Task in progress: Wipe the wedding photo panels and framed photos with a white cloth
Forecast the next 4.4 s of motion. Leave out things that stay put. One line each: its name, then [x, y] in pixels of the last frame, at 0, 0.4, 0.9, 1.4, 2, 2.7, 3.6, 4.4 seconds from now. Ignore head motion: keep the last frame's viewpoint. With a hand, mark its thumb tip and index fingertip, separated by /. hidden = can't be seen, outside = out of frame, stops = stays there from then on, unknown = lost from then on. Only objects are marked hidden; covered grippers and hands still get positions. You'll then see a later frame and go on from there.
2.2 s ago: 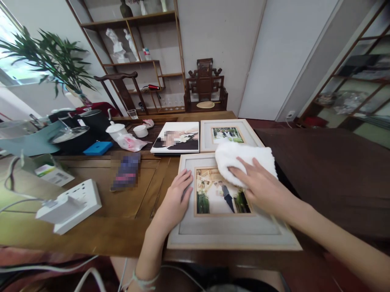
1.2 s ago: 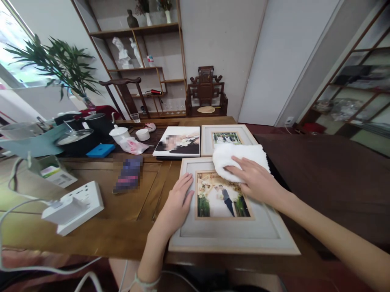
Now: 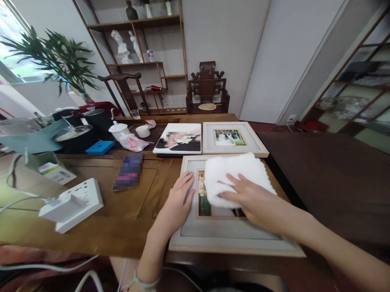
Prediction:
white cloth: [236, 180] [241, 218] [233, 170] [233, 207] [232, 208] [247, 165] [294, 159] [248, 163]
right hand: [251, 204]/[216, 197] [265, 253]/[221, 244] [238, 190]/[212, 186] [254, 231]/[221, 231] [224, 242]/[210, 235] [246, 200]/[216, 182] [301, 145]/[289, 141] [257, 179]/[233, 179]

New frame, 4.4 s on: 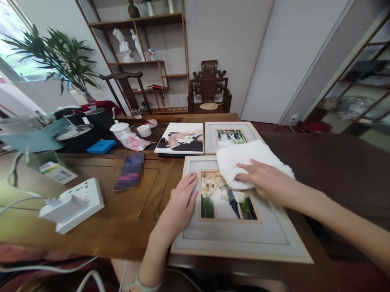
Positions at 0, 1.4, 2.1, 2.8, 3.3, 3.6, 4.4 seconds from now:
white cloth: [252, 164] [252, 170] [263, 229] [258, 200] [248, 179] [246, 157] [242, 166]
right hand: [261, 180]/[236, 181] [261, 193]/[235, 184] [284, 261]/[252, 263] [276, 229]/[239, 227] [260, 204]/[228, 196] [249, 177]/[225, 171] [248, 187]/[221, 180]

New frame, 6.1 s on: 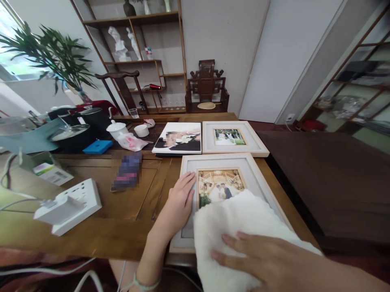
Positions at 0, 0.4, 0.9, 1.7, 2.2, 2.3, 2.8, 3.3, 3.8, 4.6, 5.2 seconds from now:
white cloth: [247, 242] [228, 209] [274, 209] [209, 160] [270, 141] [277, 131] [252, 173] [251, 184] [248, 170] [250, 157] [254, 187]
right hand: outside [216, 240]/[201, 232] [292, 241]/[260, 239] [217, 174]/[196, 173] [284, 152]/[261, 140] [286, 149]/[265, 137] [259, 197]/[231, 188] [265, 209]/[230, 196] [252, 193]/[227, 184] [255, 180]/[231, 166] [268, 220]/[231, 207]

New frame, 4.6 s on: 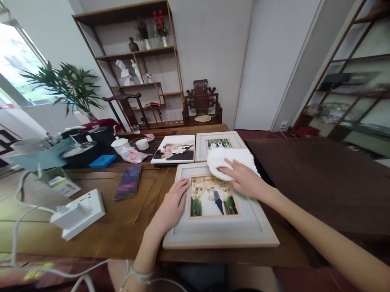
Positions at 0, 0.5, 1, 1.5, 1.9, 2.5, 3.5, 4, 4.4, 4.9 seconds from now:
white cloth: [232, 163] [235, 187] [228, 173] [234, 186] [224, 208] [226, 167] [220, 175] [222, 190] [210, 177] [229, 211]
right hand: [237, 182]/[217, 171] [246, 215]/[217, 207] [236, 193]/[213, 184] [246, 212]/[216, 203] [245, 235]/[208, 226] [234, 183]/[211, 179] [226, 196]/[203, 190] [250, 202]/[217, 188] [215, 195]/[193, 188] [249, 238]/[217, 241]

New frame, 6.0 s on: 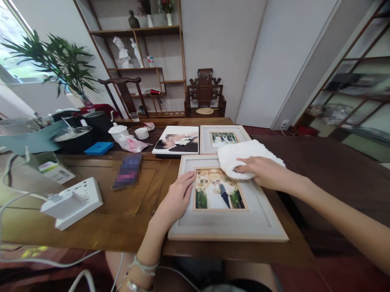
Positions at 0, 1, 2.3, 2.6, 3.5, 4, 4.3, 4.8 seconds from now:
white cloth: [247, 159] [221, 202] [242, 156] [250, 171] [250, 164] [254, 174] [246, 161] [250, 206]
right hand: [258, 174]/[232, 174] [206, 230]/[194, 222] [238, 169]/[229, 167] [255, 189]/[243, 191] [256, 184]/[237, 183] [258, 193]/[241, 190] [250, 177]/[230, 175] [251, 233]/[237, 234]

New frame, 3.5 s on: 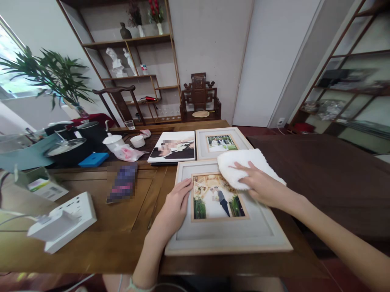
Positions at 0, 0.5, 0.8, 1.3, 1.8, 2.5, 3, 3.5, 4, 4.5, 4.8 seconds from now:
white cloth: [247, 169] [253, 179] [243, 166] [250, 214] [238, 176] [234, 164] [226, 226] [196, 167] [251, 173] [234, 220] [267, 207]
right hand: [255, 189]/[236, 189] [258, 200]/[241, 197] [248, 182]/[229, 181] [254, 245]/[239, 246] [240, 199]/[223, 195] [235, 183]/[218, 178] [255, 240]/[234, 243] [200, 180]/[192, 184] [253, 187]/[240, 191] [210, 248]/[211, 248] [284, 223]/[270, 234]

